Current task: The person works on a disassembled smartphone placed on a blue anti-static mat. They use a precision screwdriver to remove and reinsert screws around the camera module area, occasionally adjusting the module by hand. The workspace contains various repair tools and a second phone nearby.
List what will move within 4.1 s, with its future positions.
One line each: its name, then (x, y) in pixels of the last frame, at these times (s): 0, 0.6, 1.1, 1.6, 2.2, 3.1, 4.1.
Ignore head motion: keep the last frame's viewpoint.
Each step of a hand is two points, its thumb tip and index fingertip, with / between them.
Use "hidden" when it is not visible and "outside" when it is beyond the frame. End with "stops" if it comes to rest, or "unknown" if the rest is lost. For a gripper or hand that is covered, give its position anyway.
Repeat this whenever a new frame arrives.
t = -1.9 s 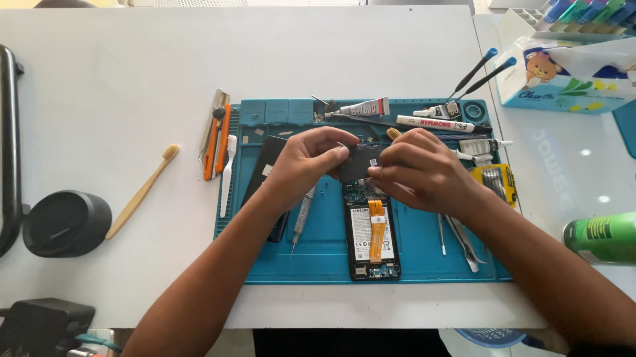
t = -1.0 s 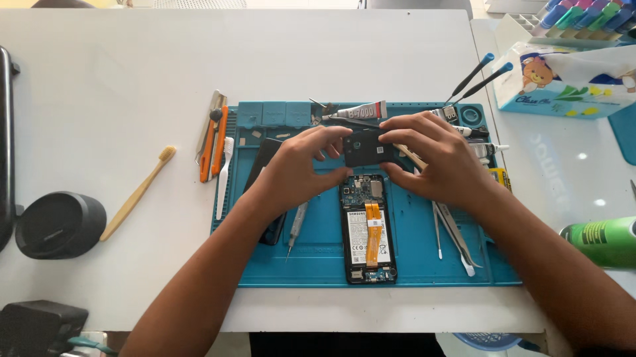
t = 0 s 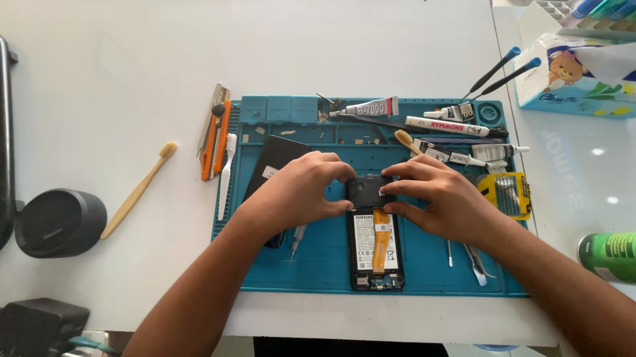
left hand: (348, 209)/(349, 183) (351, 208)/(356, 180) (354, 206)/(359, 183) (355, 205)/(359, 184) (362, 204)/(366, 180) (359, 198)/(365, 178) (353, 205)/(357, 179)
right hand: (391, 209)/(382, 195) (390, 209)/(382, 196) (390, 209)/(379, 197) (405, 176)/(394, 174) (386, 201)/(381, 189) (388, 199)/(380, 186) (388, 207)/(380, 186)

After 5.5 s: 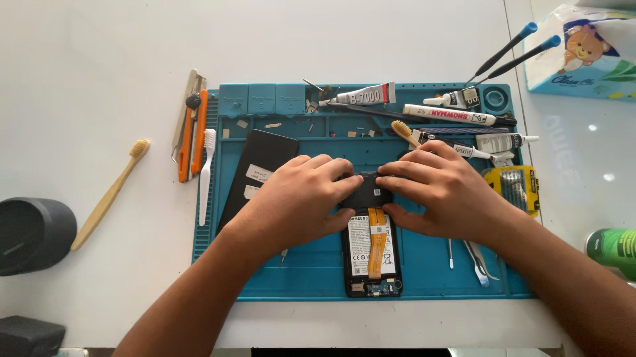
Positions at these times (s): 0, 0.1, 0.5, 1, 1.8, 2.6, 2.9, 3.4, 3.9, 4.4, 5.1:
left hand: (351, 211)/(359, 184) (349, 209)/(358, 185) (349, 208)/(358, 185) (346, 200)/(354, 182) (343, 199)/(346, 175) (346, 209)/(350, 181) (348, 207)/(352, 182) (331, 184)/(348, 183) (332, 193)/(342, 194) (349, 204)/(362, 183) (352, 194)/(357, 191)
right hand: (387, 210)/(380, 189) (386, 209)/(379, 189) (392, 208)/(379, 191) (392, 205)/(382, 188) (387, 208)/(375, 186) (390, 209)/(375, 185) (385, 210)/(365, 182) (383, 209)/(364, 182) (383, 208)/(365, 183) (384, 207)/(368, 177) (394, 183)/(385, 182)

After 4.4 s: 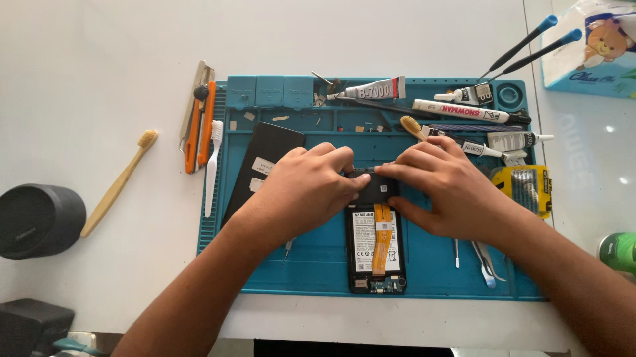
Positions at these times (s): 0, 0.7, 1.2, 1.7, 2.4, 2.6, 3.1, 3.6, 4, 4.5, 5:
left hand: (355, 199)/(369, 178) (359, 189)/(364, 187) (354, 192)/(368, 188) (354, 196)/(388, 181) (355, 191)/(377, 180) (356, 191)/(369, 180) (348, 187)/(362, 181) (346, 194)/(360, 184) (345, 196)/(360, 190) stops
right hand: (391, 204)/(376, 173) (401, 179)/(392, 179) (398, 185)/(394, 183) (409, 182)/(398, 181) (401, 183)/(394, 178) (395, 189)/(386, 177) (389, 194)/(381, 188) stops

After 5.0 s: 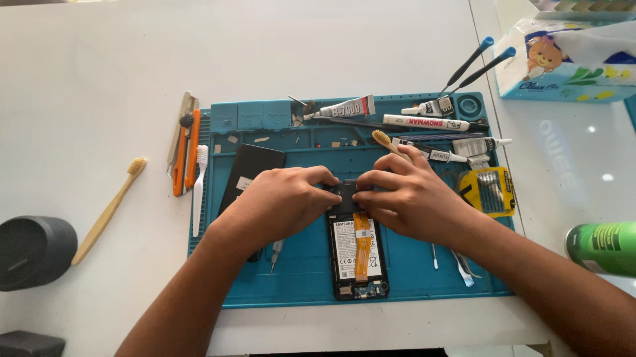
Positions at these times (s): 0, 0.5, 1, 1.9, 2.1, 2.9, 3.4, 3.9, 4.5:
black plastic phone motherboard cover: (349, 198) (347, 198) (345, 198) (343, 203) (337, 209) (342, 202) hidden hidden hidden
silver precision screwdriver: (277, 246) (277, 246) (277, 246) (277, 246) (277, 246) (277, 246) (277, 246) (263, 242) (291, 230)
left hand: (323, 211)/(338, 206) (320, 209)/(338, 203) (330, 209)/(338, 207) (327, 210)/(339, 206) (321, 203)/(338, 199) (186, 228)/(197, 215) (189, 235)/(199, 223) (188, 231)/(193, 220) (220, 227)/(226, 218)
right hand: (366, 205)/(357, 203) (367, 204)/(358, 202) (371, 200)/(361, 197) (372, 204)/(357, 203) (381, 211)/(368, 199) (404, 205)/(388, 187) (328, 227)/(307, 214) (299, 214)/(284, 213) (324, 206)/(322, 200)

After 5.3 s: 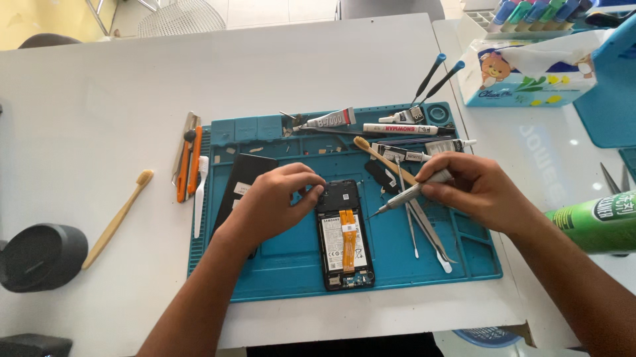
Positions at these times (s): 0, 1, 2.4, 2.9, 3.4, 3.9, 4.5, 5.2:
silver precision screwdriver: (412, 192) (447, 169) (406, 181) (412, 176) (359, 158) (355, 160) (350, 164) (373, 147)
left hand: (318, 194)/(324, 185) (317, 198)/(323, 191) (323, 203)/(328, 199) (328, 205)/(335, 198) (337, 208)/(340, 199) (343, 213)/(344, 205) (339, 209)/(339, 209) (359, 184)/(365, 182)
right hand: (430, 191)/(418, 181) (448, 167)/(454, 129) (400, 186)/(420, 148) (409, 177)/(431, 140) (367, 159)/(391, 122) (363, 163)/(386, 128) (358, 188)/(375, 143) (375, 167)/(389, 123)

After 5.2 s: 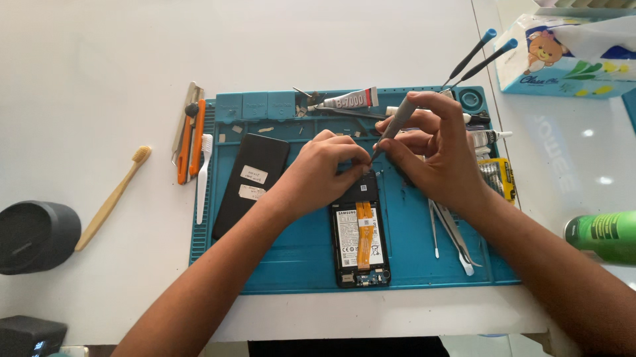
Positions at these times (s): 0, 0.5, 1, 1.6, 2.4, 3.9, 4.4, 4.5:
silver precision screwdriver: (392, 129) (392, 133) (389, 135) (383, 142) (381, 145) (380, 152) stops
left hand: (365, 168)/(370, 166) (357, 167)/(375, 169) (354, 167)/(373, 169) (350, 173)/(360, 169) (347, 173)/(359, 169) (348, 180)/(355, 165) stops
right hand: (386, 151)/(407, 101) (387, 154)/(406, 106) (383, 159)/(400, 111) (375, 165)/(391, 128) (381, 167)/(384, 129) (372, 161)/(386, 138) (376, 168)/(380, 137) (372, 168)/(377, 140)

